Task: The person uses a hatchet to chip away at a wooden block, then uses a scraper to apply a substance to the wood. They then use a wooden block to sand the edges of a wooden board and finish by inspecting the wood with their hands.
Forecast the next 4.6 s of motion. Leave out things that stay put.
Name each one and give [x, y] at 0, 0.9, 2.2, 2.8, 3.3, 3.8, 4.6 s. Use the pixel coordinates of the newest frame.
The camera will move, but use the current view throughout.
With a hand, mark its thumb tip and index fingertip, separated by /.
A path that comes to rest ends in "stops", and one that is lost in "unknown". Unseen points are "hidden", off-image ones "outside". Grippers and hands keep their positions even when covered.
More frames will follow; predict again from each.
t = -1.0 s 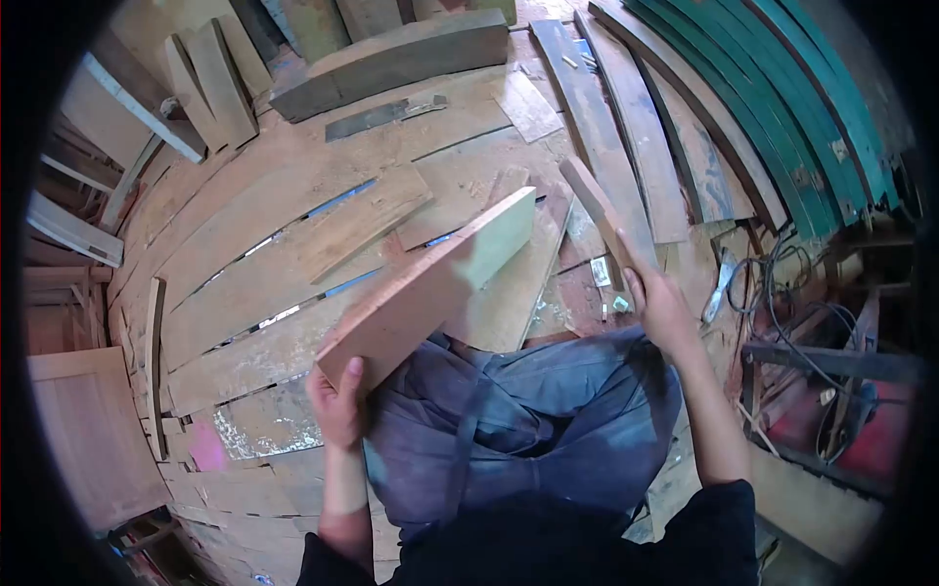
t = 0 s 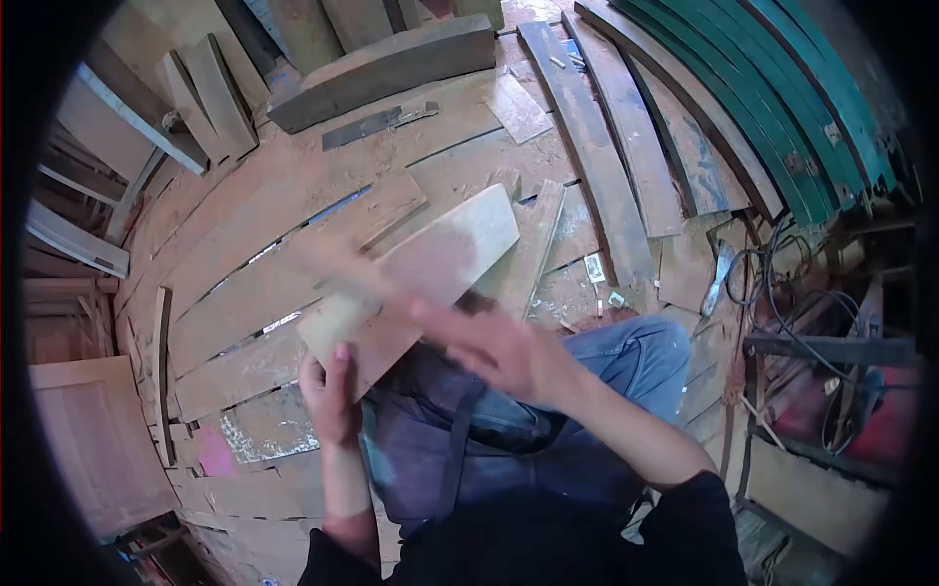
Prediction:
pale wooden board: [415, 287] [444, 282] [407, 300] [401, 351] [553, 293] [753, 542] [801, 554]
wooden sanding stick with sandpaper tip: [403, 303] [434, 350] [632, 233] [588, 343] [739, 452] [809, 549] [805, 567]
left hand: [339, 348]/[343, 332] [383, 384]/[371, 339] [344, 364]/[343, 337] [305, 432]/[273, 371] [278, 514]/[282, 437] [300, 563]/[195, 478] outside
right hand: [458, 354]/[433, 314] [538, 408]/[500, 367] [644, 257]/[645, 222] [578, 384]/[586, 346] [781, 484]/[753, 366] outside/[830, 489] outside/[813, 517]

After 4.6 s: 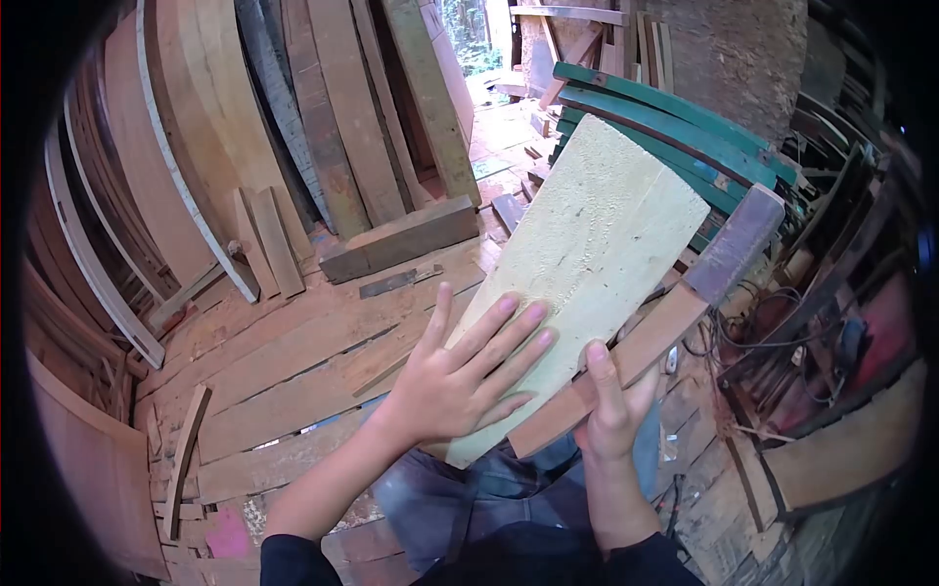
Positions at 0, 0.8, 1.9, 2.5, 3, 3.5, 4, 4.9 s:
pale wooden board: [572, 281] [586, 327] [516, 393] [507, 357] [510, 320] [515, 318] [533, 311] [553, 300]
wooden sanding stick with sandpaper tip: [656, 328] [658, 354] [560, 374] [550, 340] [553, 338] [555, 333] [579, 319] [597, 319]
left hand: [528, 397]/[545, 335] [451, 427]/[476, 393] [490, 475]/[517, 458] [493, 432]/[511, 416] [507, 376]/[520, 366] [502, 356]/[475, 328] [518, 399]/[488, 354] [518, 396]/[485, 349]
right hand: [594, 352]/[621, 302] [669, 316]/[653, 304] [544, 363]/[545, 365] [536, 338]/[541, 332] [539, 343]/[541, 343] [538, 339]/[544, 336] [563, 323]/[569, 321] [579, 319]/[585, 319]

